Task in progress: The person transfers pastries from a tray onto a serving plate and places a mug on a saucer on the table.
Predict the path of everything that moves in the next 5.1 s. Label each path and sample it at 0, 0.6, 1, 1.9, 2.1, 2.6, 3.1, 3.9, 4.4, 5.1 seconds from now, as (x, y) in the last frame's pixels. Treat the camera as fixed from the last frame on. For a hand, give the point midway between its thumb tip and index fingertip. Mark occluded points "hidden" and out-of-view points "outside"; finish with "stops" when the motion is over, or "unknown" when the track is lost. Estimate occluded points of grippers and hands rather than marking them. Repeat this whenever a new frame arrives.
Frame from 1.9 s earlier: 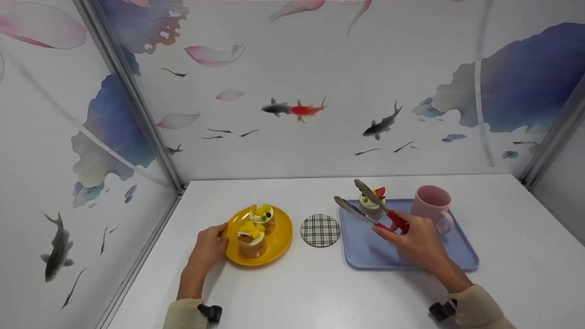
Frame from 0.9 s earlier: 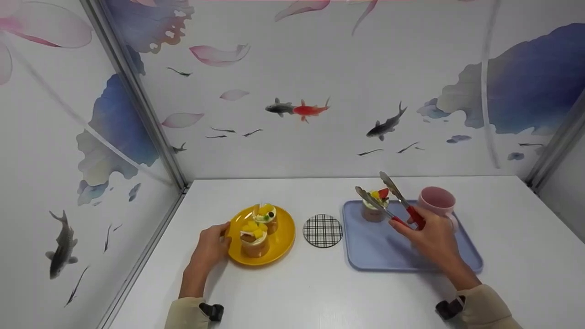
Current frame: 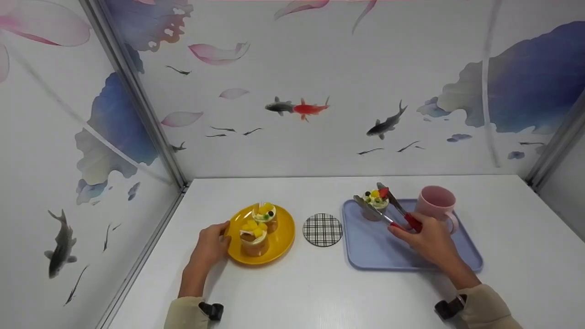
metal tongs with red handles: (395, 216) (393, 219) (394, 219) (394, 219) (394, 219) (394, 218) (393, 218) (390, 218) (385, 219) (374, 223)
strawberry-topped pastry: (375, 204) (375, 204) (375, 203) (375, 201) (375, 201) (375, 200) (374, 199) (369, 199) (365, 200) (352, 203)
right hand: (398, 228) (399, 233) (399, 234) (397, 232) (397, 233) (397, 232) (397, 229) (393, 227) (389, 228) (377, 231)

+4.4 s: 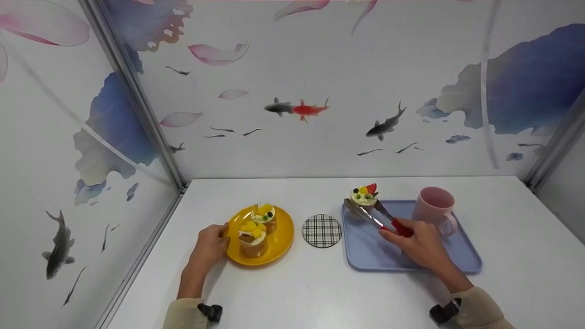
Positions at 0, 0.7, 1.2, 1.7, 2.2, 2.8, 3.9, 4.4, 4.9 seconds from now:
metal tongs with red handles: (384, 220) (373, 224) (366, 225) (358, 228) (353, 231) (341, 232) (321, 236) (313, 236) (307, 236)
strawberry-topped pastry: (364, 201) (351, 204) (343, 205) (335, 209) (329, 211) (317, 213) (296, 219) (289, 220) (283, 220)
right hand: (388, 229) (376, 232) (370, 233) (363, 236) (358, 239) (346, 240) (328, 244) (320, 246) (314, 247)

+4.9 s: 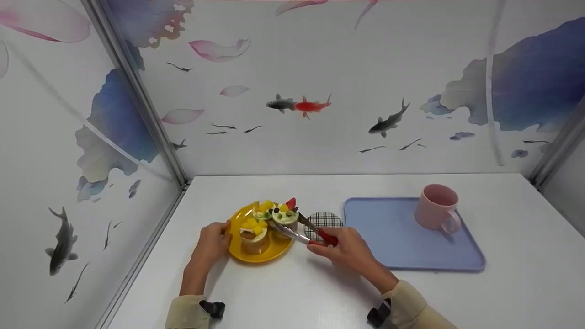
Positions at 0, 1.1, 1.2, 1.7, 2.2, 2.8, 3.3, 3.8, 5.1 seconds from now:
metal tongs with red handles: (309, 233) (302, 233) (302, 233) (305, 234) (313, 231) (317, 228) (321, 228) (330, 228) (354, 230)
strawberry-topped pastry: (285, 218) (278, 219) (278, 219) (274, 222) stops
right hand: (316, 245) (309, 244) (310, 245) (317, 249) (325, 245) (328, 242) (332, 239) (338, 236) (363, 238)

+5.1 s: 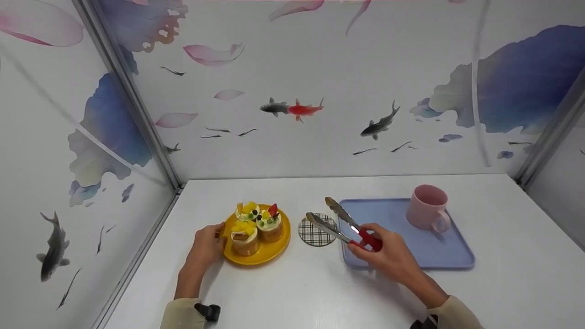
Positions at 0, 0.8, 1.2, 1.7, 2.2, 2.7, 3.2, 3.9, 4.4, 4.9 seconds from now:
metal tongs with red handles: (347, 230) (368, 229) (382, 229) (398, 227) (410, 238) (418, 245) (434, 259) (446, 275) stops
left hand: (231, 231) (231, 231) (230, 231) (230, 230) (230, 230) (231, 230) (230, 231) (231, 230) (231, 231) (224, 217)
right hand: (356, 238) (376, 238) (390, 239) (401, 238) (413, 245) (420, 253) (438, 264) (451, 279) (451, 281) (455, 271)

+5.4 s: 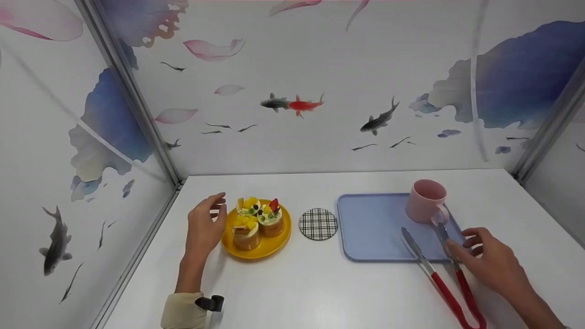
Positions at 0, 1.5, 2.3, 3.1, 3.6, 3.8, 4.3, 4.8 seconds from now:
left hand: (232, 200) (309, 227) (318, 226) (314, 231) stops
right hand: (457, 239) (444, 210) (445, 209) (444, 209) (444, 207) (445, 208) (448, 205) (450, 204)

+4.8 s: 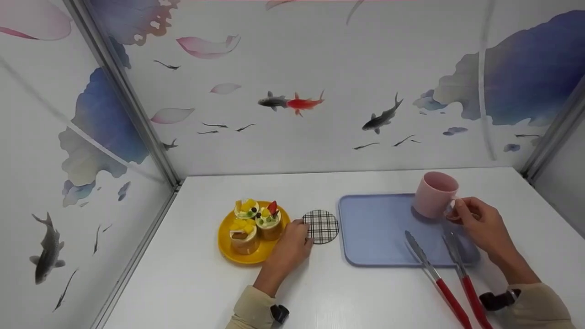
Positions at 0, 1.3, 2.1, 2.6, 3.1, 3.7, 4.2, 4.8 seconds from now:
pink mug: (436, 195) (415, 195) (384, 198) (363, 201) (349, 202) (331, 206) (321, 208) (318, 211)
right hand: (456, 206) (438, 203) (406, 206) (384, 209) (368, 209) (350, 212) (338, 214) (332, 221)

